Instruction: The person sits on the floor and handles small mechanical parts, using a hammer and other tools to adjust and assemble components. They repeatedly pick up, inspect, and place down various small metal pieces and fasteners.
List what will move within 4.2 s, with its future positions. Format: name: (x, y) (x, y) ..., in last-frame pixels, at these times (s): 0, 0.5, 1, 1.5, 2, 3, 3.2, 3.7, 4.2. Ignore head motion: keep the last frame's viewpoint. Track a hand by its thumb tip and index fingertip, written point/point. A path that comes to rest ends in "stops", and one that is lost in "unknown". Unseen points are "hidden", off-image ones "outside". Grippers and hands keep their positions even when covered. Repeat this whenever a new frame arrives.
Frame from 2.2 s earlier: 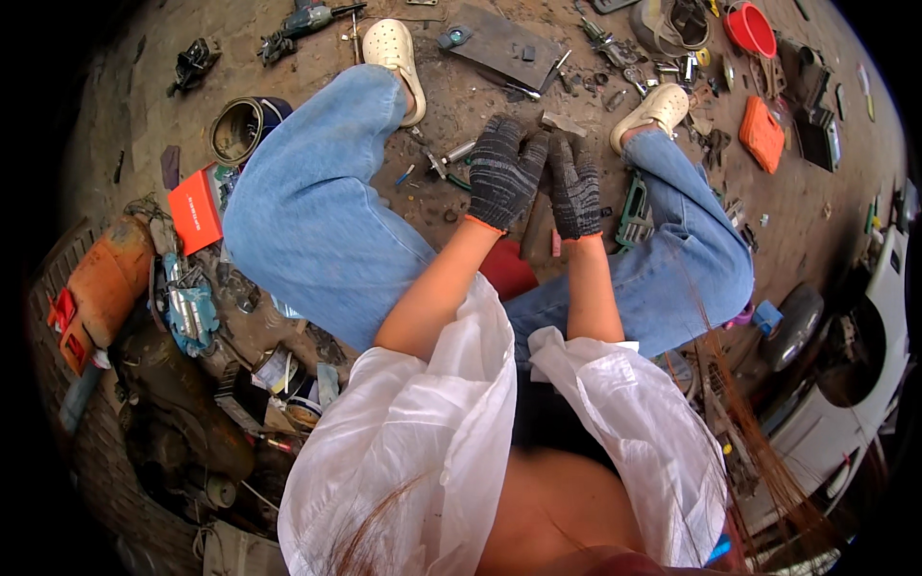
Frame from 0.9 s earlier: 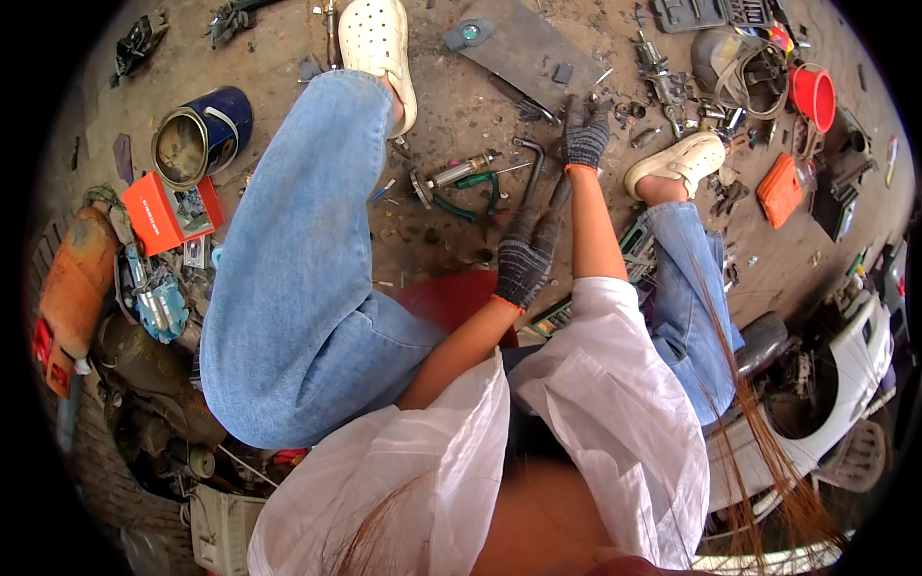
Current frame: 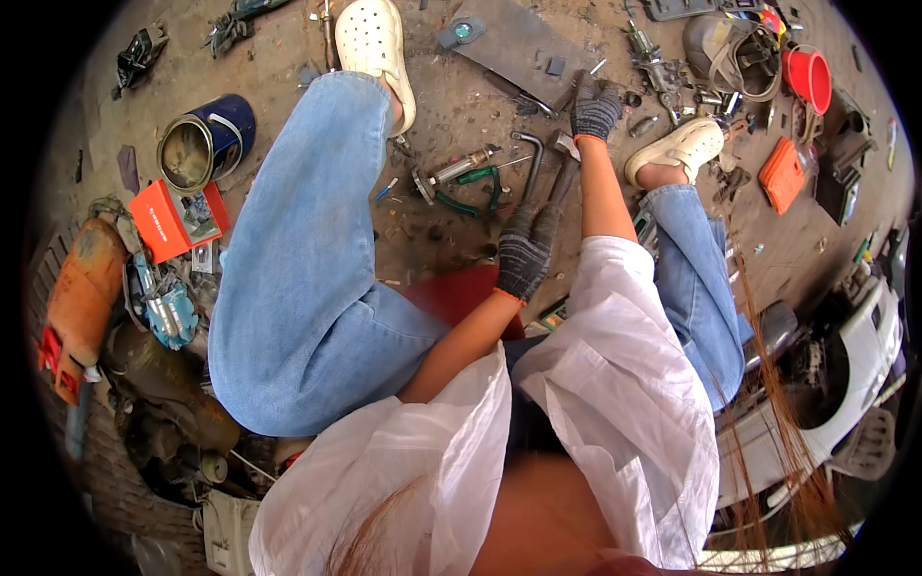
small black part with green circuit board: hidden hidden hidden hidden (580, 141) (565, 474) (556, 477) (565, 487) (569, 459)
left hand: (542, 227)/(549, 205) (549, 218)/(544, 203) (549, 228)/(553, 204) (550, 226)/(553, 206) (545, 200)/(542, 189) (580, 442)/(589, 417) (570, 426)/(583, 399) (556, 420)/(583, 400) (556, 422)/(573, 404)
right hand: (577, 80)/(590, 87) (564, 90)/(575, 94) (566, 83)/(576, 91) (572, 87)/(582, 92) (567, 132)/(564, 135) (546, 419)/(516, 410) (565, 420)/(542, 437) (577, 448)/(555, 451) (623, 386)/(557, 396)

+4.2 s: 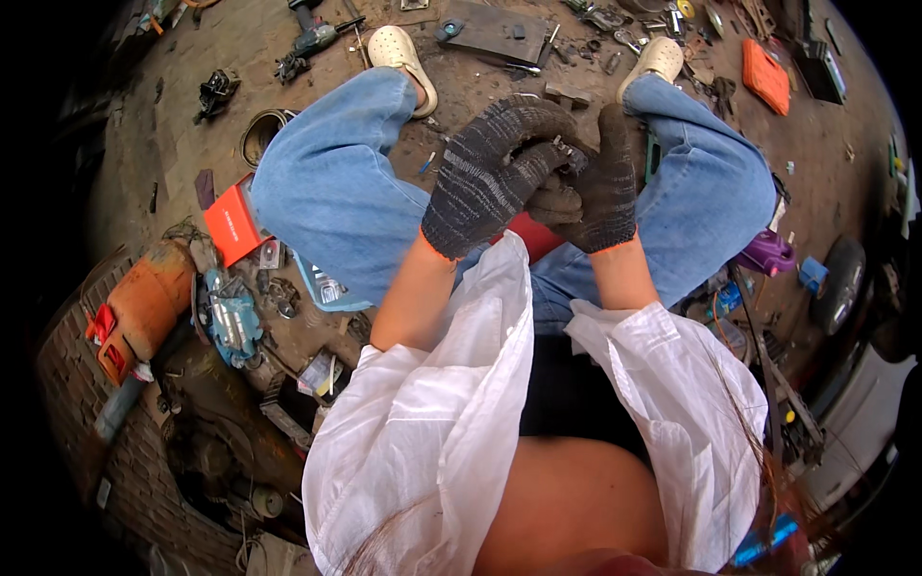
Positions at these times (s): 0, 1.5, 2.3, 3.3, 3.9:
sledge hammer with dark wooden handle: (565, 98) (565, 98) (565, 98) (549, 85) (502, 55)
small black part with green circuit board: (571, 158) (519, 108) (502, 67) (496, 35) (496, 35)
left hand: (554, 155)/(558, 127) (504, 117)/(499, 112) (490, 69)/(487, 69) (489, 95)/(480, 94) (464, 98)/(465, 97)
right hand: (602, 109)/(538, 122) (523, 44)/(530, 27) (565, 114)/(592, 115) (551, 123)/(550, 131) (518, 88)/(529, 95)

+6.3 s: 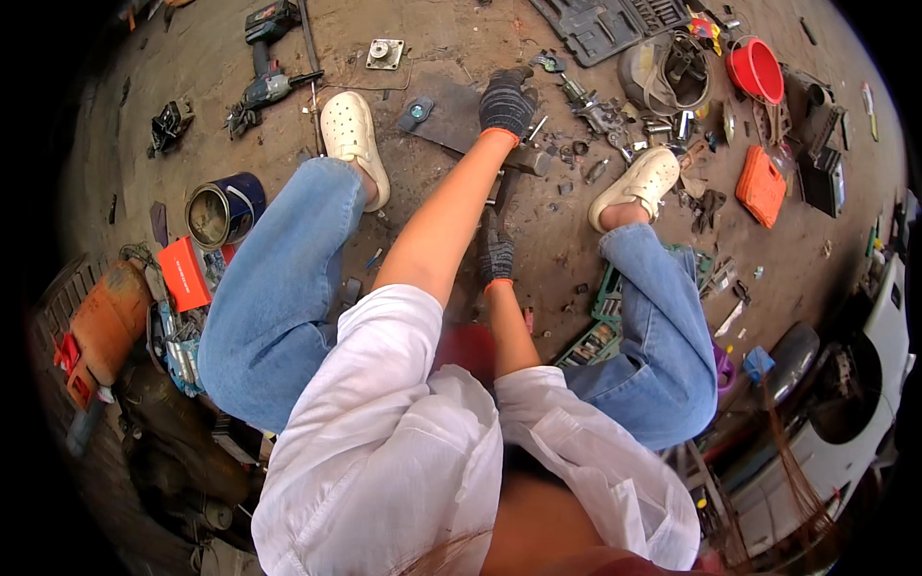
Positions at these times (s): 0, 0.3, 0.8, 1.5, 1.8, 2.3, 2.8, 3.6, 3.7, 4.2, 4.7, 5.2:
sledge hammer with dark wooden handle: (507, 184) (498, 193) (511, 180) (578, 145) (493, 140) (641, 114) (523, 145) (519, 200) (518, 200) (557, 207) (557, 207) hidden
small black part with green circuit board: (547, 62) (552, 66) (477, 122) (443, 138) (443, 138) (443, 138) (483, 102) (534, 63) (527, 58) (626, 353) outside outside
left hand: (534, 90)/(525, 72) (541, 68)/(538, 54) (466, 122)/(460, 117) (425, 178)/(422, 175) (405, 171)/(403, 169) (423, 177)/(424, 174) (424, 175)/(418, 168) (535, 89)/(538, 80) (527, 86)/(529, 71) (574, 250)/(584, 221) (514, 416)/(512, 390) (533, 469)/(529, 455)
right hand: (475, 235)/(482, 213) (463, 228)/(463, 220) (483, 214)/(486, 210) (508, 183)/(509, 184) (485, 186)/(491, 189) (558, 166)/(546, 164) (506, 189)/(515, 200) (500, 219)/(484, 218) (494, 217)/(484, 221) (613, 235)/(605, 192) (582, 408)/(595, 375) (555, 458)/(569, 444)

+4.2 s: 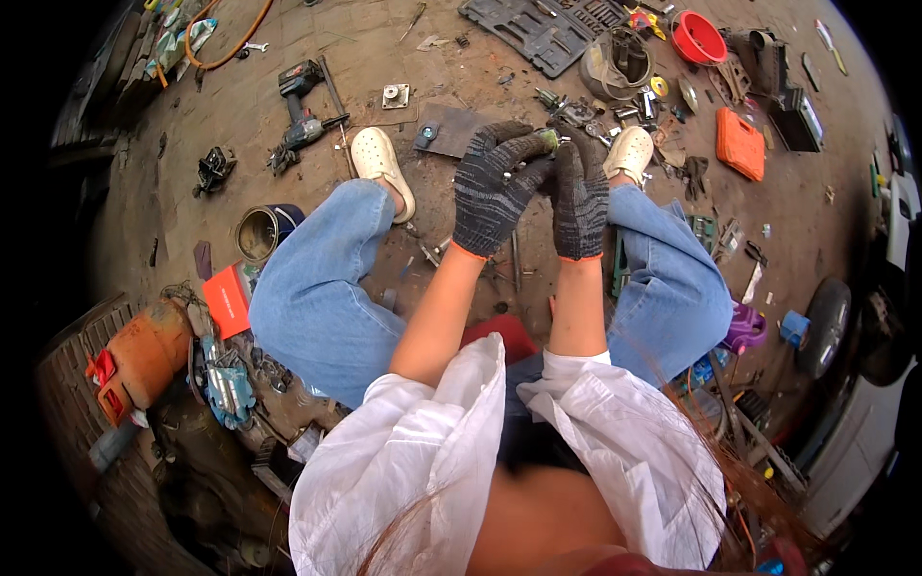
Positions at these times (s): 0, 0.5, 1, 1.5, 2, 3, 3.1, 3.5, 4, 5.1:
small black part with green circuit board: (549, 140) (540, 316) (539, 373) (560, 370) (580, 371) (554, 322) (554, 313) (588, 320) (563, 326) (549, 318)
left hand: (544, 168)/(542, 142) (515, 264)/(508, 239) (542, 309)/(530, 279) (547, 329)/(552, 295) (573, 331)/(566, 309) (523, 287)/(535, 270) (510, 285)/(531, 266) (582, 344)/(580, 289) (557, 332)/(548, 290) (539, 345)/(548, 293)
right hand: (567, 149)/(558, 131) (573, 257)/(574, 228) (564, 310)/(569, 284) (591, 309)/(584, 294) (620, 330)/(608, 309) (629, 270)/(608, 258) (631, 260)/(610, 247) (629, 266)/(602, 258) (596, 309)/(592, 254) (569, 315)/(583, 296)

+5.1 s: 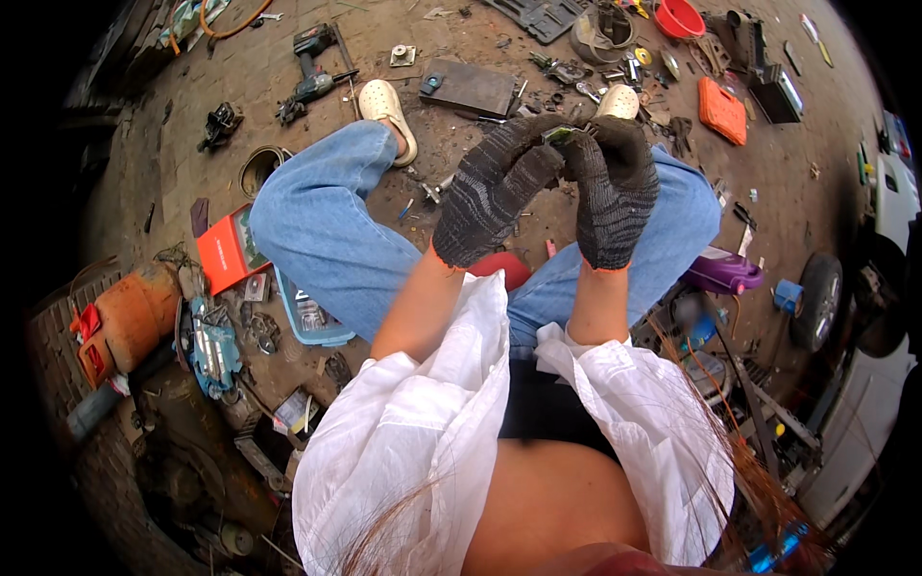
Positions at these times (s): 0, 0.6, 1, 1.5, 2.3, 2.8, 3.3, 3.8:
sledge hammer with dark wooden handle: hidden hidden hidden (513, 124) (513, 124) (519, 134) (508, 107) (489, 101)
small black part with green circuit board: (559, 135) (562, 153) (572, 138) (503, 140) (481, 100) (476, 94) stops
left hand: (551, 162)/(555, 126) (557, 186)/(555, 148) (556, 172)/(553, 129) (500, 141)/(506, 138) (476, 100)/(460, 91) (516, 178)/(506, 180) (523, 207)/(514, 196) (528, 206)/(526, 199)
right hand: (576, 144)/(585, 128) (592, 148)/(581, 139) (606, 131)/(594, 120) (507, 149)/(508, 142) (505, 164)/(518, 167) (532, 134)/(525, 134) (531, 128)/(517, 150) (505, 126)/(514, 141)

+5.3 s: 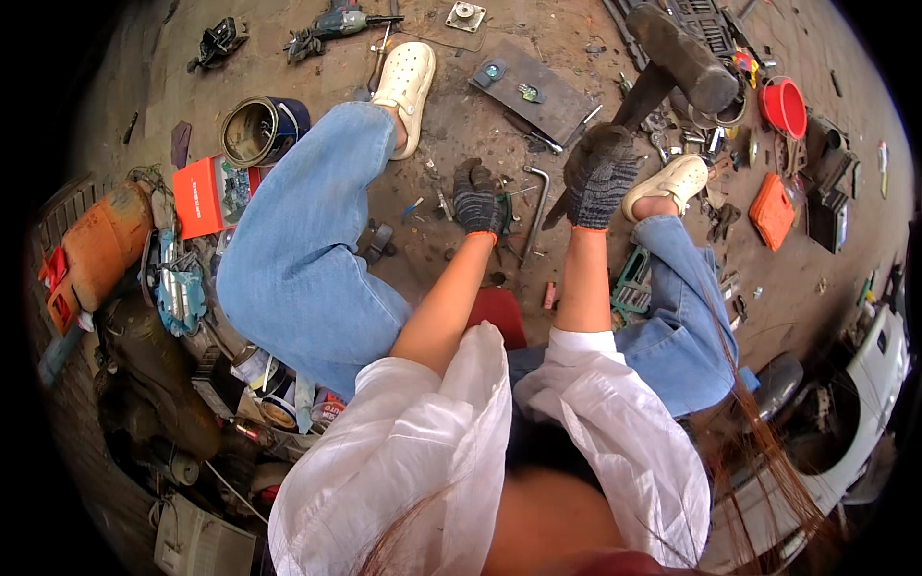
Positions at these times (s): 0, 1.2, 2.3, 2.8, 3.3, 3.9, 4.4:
sledge hammer with dark wooden handle: (647, 92) (587, 199) (581, 198) (723, 126) (566, 135) (580, 190) (561, 206)
small black part with green circuit board: (530, 94) (607, 79) (560, 119) (544, 112) (544, 112) (544, 112) (640, 30)
left hand: (484, 169)/(481, 161) (594, 91)/(602, 73) (535, 127)/(535, 104) (476, 142)/(464, 132) (466, 155)/(458, 150) (566, 81)/(563, 63) (602, 35)/(601, 30)
right hand: (582, 141)/(585, 133) (579, 199)/(554, 208) (567, 196)/(549, 200) (665, 154)/(635, 158) (546, 163)/(539, 175) (575, 190)/(547, 199) (549, 210)/(527, 213)

